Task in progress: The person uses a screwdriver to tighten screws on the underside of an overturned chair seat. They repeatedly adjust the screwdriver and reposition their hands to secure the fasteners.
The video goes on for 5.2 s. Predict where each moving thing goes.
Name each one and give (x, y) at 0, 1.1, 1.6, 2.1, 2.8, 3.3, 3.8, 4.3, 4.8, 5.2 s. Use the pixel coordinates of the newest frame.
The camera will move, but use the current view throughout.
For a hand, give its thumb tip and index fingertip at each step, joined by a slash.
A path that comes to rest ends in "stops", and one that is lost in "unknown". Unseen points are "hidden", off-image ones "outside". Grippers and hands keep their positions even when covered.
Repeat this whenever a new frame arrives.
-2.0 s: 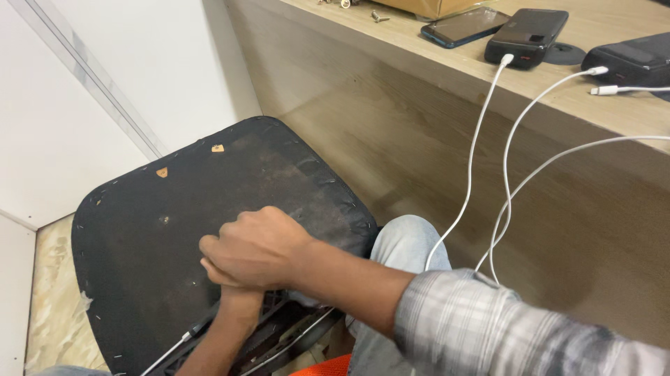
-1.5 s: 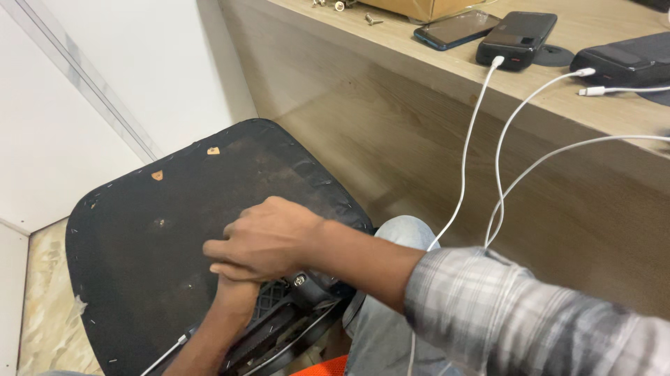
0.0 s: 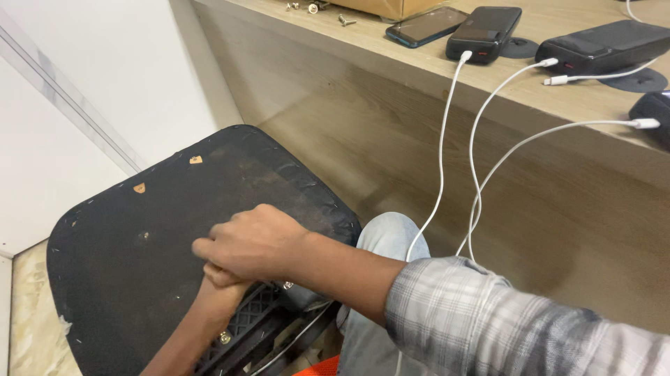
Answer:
left hand: (263, 261)/(262, 257) (254, 263)/(253, 258) (258, 263)/(262, 253) (264, 259)/(263, 262) (256, 255)/(251, 245) (258, 257)/(254, 249) (260, 260)/(257, 251) (262, 259)/(259, 249) (278, 258)/(262, 254) (267, 248)/(258, 242)
right hand: (213, 266)/(226, 252) (206, 267)/(223, 262) (201, 271)/(220, 258) (217, 267)/(235, 255) (217, 245)/(237, 247) (211, 261)/(223, 257) (148, 231)/(174, 255) (197, 197)/(205, 238) (184, 205)/(193, 248) (175, 203)/(188, 242)

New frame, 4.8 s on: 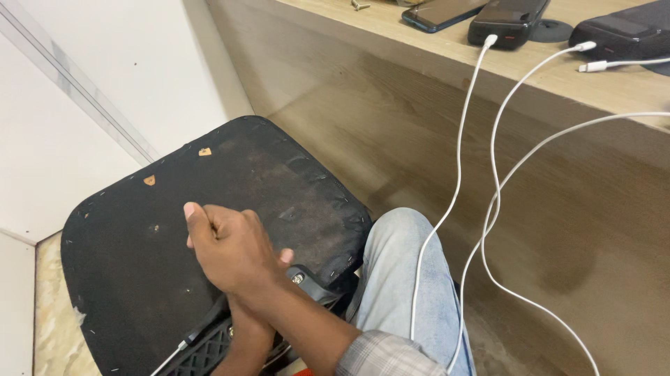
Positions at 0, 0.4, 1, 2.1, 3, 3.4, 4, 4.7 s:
left hand: (286, 257)/(270, 253) (275, 247)/(266, 240) (269, 261)/(267, 250) (275, 246)/(274, 239) (285, 251)/(282, 254) (289, 248)/(282, 248) (293, 248)/(287, 251) (277, 245)/(278, 243)
right hand: (188, 206)/(198, 250) (180, 202)/(193, 242) (181, 205)/(191, 243) (187, 208)/(193, 253) (227, 177)/(209, 212) (202, 193)/(202, 229) (224, 177)/(218, 212) (199, 192)/(198, 238)

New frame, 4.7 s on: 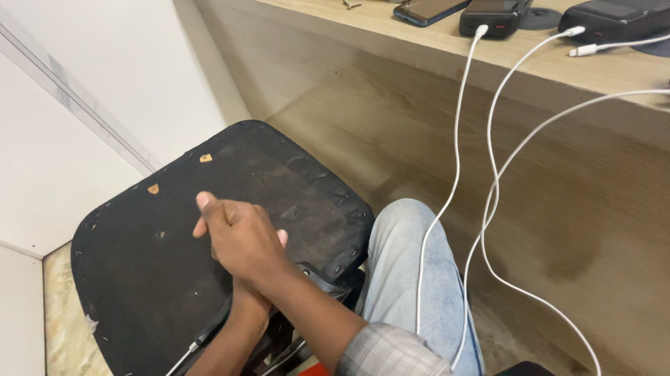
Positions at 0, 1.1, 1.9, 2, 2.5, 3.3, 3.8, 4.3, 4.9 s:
left hand: (279, 245)/(280, 243) (280, 240)/(279, 250) (277, 260)/(272, 260) (280, 258)/(275, 260) (279, 260)/(279, 256) (276, 251)/(271, 247) (279, 254)/(270, 249) (279, 251)/(272, 246) (285, 257)/(275, 249)
right hand: (201, 195)/(202, 239) (199, 198)/(197, 239) (150, 251)/(177, 285) (176, 224)/(193, 266) (183, 235)/(198, 267) (221, 188)/(211, 231) (219, 192)/(214, 229) (199, 218)/(197, 246) (211, 203)/(207, 239)

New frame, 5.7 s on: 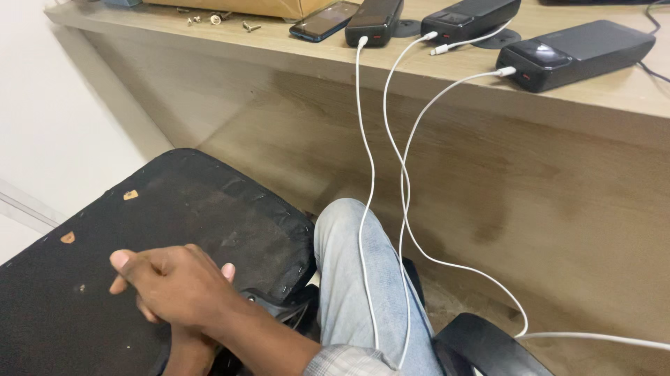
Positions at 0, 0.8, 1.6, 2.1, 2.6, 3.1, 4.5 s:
dark-handled screwdriver: hidden hidden hidden (168, 303) (171, 329) (180, 308) (189, 350)
left hand: (224, 283)/(213, 272) (217, 281)/(215, 275) (211, 283)/(212, 263) (210, 301)/(206, 282) (201, 319)/(199, 314) (201, 321)/(200, 297) (217, 339)/(220, 329)
right hand: (115, 254)/(123, 295) (77, 291)/(109, 329) (144, 222)/(141, 271) (89, 287)/(114, 310) (111, 246)/(112, 287) (145, 237)/(147, 264) (183, 347)/(185, 323)

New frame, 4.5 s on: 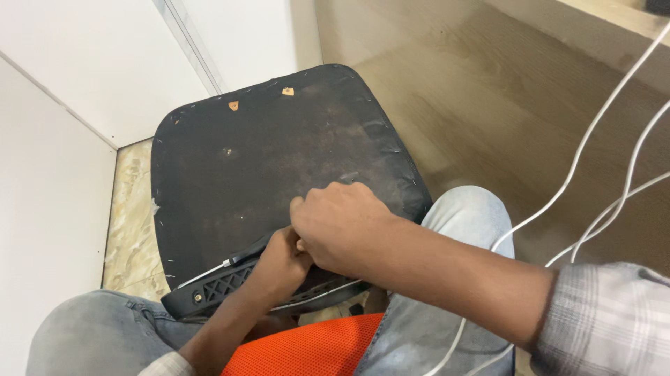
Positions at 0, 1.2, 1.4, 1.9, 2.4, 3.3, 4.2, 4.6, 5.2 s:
dark-handled screwdriver: (300, 244) (291, 240) (298, 238) (302, 229) hidden hidden hidden (304, 223) hidden
left hand: (317, 248)/(322, 242) (313, 239)/(314, 244) (320, 245)/(321, 239) (322, 233)/(328, 231) (321, 242)/(324, 244) (341, 221)/(344, 204) (331, 226)/(329, 214) (335, 226)/(332, 211) (335, 228)/(337, 215)
right hand: (308, 242)/(316, 223) (291, 232)/(307, 217) (299, 234)/(314, 216) (307, 237)/(308, 215) (305, 231)/(323, 224) (253, 200)/(272, 215) (257, 172)/(272, 225) (258, 167)/(269, 225) (251, 209)/(282, 238)

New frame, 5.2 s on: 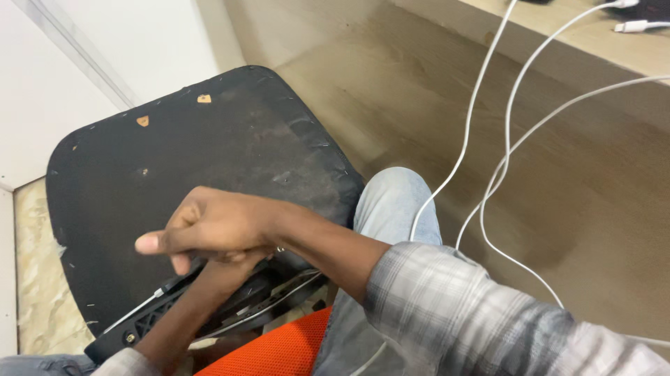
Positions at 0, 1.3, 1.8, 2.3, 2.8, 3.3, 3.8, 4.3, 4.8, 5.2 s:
dark-handled screwdriver: hidden hidden hidden hidden hidden hidden (277, 223) (271, 219) (256, 235) hidden
left hand: (268, 236)/(270, 223) (269, 215)/(256, 204) (276, 222)/(265, 212) (261, 226)/(254, 212) (268, 211)/(267, 198) (271, 254)/(272, 245) (275, 262)/(267, 246) (266, 255)/(265, 245) (261, 248)/(261, 238) (258, 254)/(260, 249)
right hand: (146, 239)/(195, 262) (166, 169)/(176, 207) (158, 175)/(172, 216) (164, 166)/(178, 213) (189, 168)/(198, 211) (208, 222)/(233, 210) (289, 231)/(273, 222) (280, 226)/(267, 217) (258, 231)/(248, 208) (242, 228)/(256, 213)

